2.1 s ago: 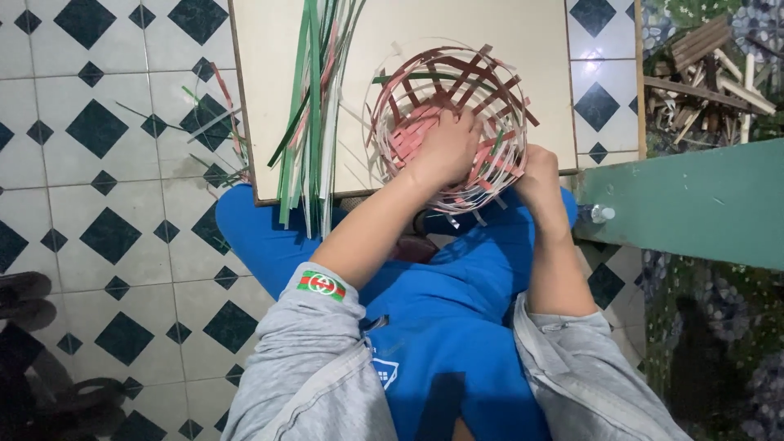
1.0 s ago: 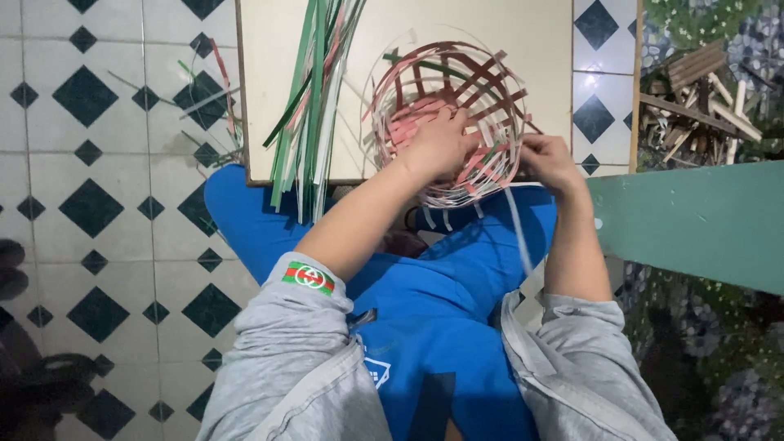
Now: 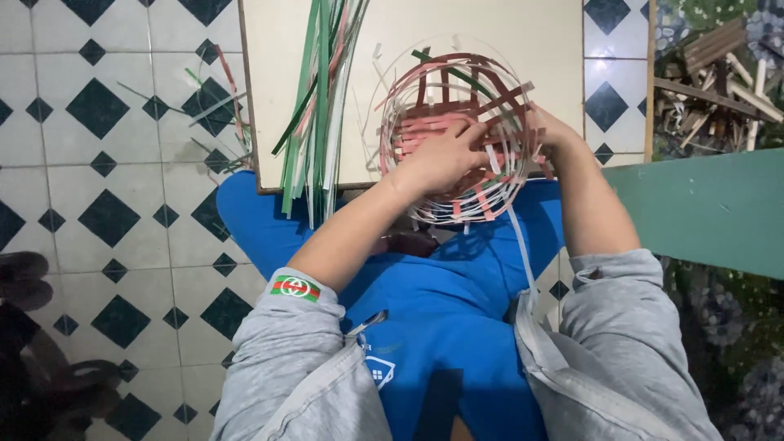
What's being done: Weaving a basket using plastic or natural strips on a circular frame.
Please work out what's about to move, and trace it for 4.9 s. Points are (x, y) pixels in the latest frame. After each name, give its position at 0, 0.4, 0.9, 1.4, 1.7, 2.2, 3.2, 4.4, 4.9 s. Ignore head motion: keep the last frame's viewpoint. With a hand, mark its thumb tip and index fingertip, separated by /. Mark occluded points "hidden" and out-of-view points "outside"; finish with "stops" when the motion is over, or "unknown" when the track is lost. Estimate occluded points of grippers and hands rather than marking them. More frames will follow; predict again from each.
pink and white woven strip basket: (459, 137) (458, 135) (455, 134) (454, 129) (447, 123) (448, 122) stops
left hand: (473, 179)/(482, 164) (468, 182)/(481, 165) (467, 177)/(481, 161) (476, 154)/(483, 132) (477, 125)/(466, 114) (479, 125)/(465, 110) (473, 120)/(471, 110) (462, 146)/(462, 135) (457, 153)/(465, 117)
right hand: (510, 127)/(503, 131) (505, 122)/(504, 129) (499, 112)/(489, 129) (511, 121)/(501, 133) (572, 170)/(562, 176) (506, 128)/(502, 131) (507, 135)/(507, 133) (487, 200)/(492, 189) (482, 189)/(489, 179)

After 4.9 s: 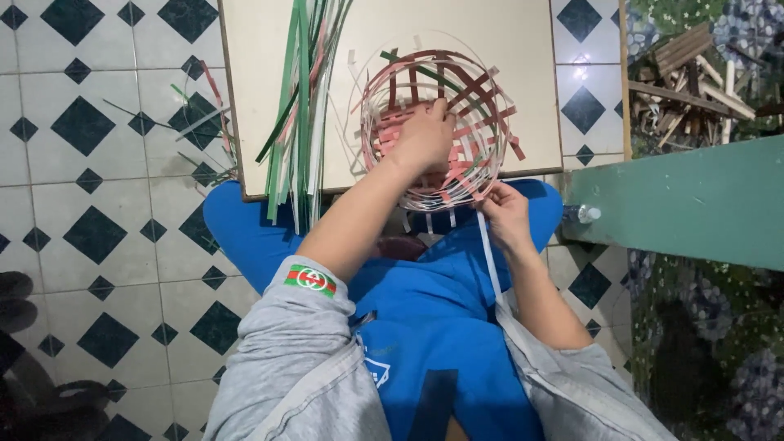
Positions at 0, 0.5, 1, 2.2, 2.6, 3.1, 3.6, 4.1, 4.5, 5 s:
pink and white woven strip basket: (435, 131) (433, 131) (434, 132) (439, 144) (439, 143) (434, 141) (432, 143) (429, 147) (424, 147) (419, 153)
left hand: (441, 160)/(446, 125) (444, 173)/(448, 121) (441, 180)/(450, 131) (429, 189)/(457, 151) (429, 185)/(457, 150) (421, 175)/(462, 145) (426, 188)/(454, 150) (437, 118)/(441, 125) (422, 107)/(425, 128) (425, 117)/(427, 121)
right hand: (465, 193)/(471, 184) (478, 184)/(481, 184) (488, 185)/(489, 182) (480, 103)/(480, 105) (472, 92)/(474, 98) (458, 92)/(460, 101) (457, 95)/(457, 100) (457, 98)/(465, 103) (456, 106)/(459, 113) (457, 111)/(462, 119)

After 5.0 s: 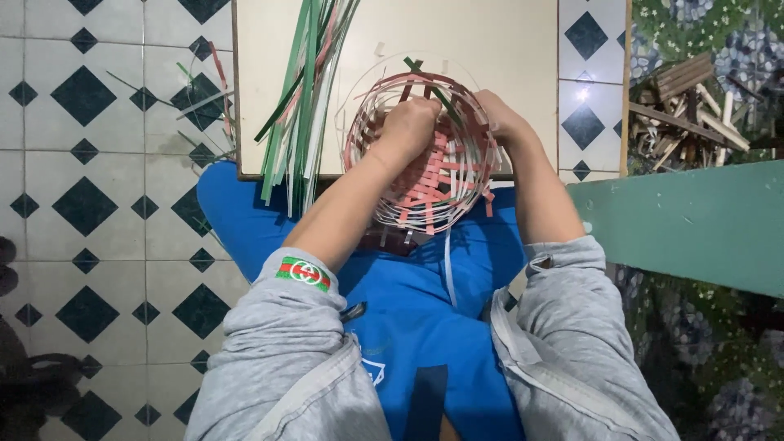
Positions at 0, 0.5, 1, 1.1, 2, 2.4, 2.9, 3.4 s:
pink and white woven strip basket: (421, 152) (420, 154) (421, 151) (422, 151) (437, 146) stops
left hand: (430, 117)/(432, 121) (436, 124)/(434, 122) (432, 125)/(428, 119) (431, 121)/(428, 116) (437, 160)/(431, 152) (434, 175)/(434, 154) (429, 170)/(440, 146) (423, 166)/(448, 139)
right hand: (463, 113)/(466, 122) (465, 117)/(464, 124) (466, 118)/(458, 124) (462, 108)/(459, 115) (457, 112)/(447, 109) (442, 124)/(436, 101) (438, 129)/(429, 102) (491, 105)/(483, 83)

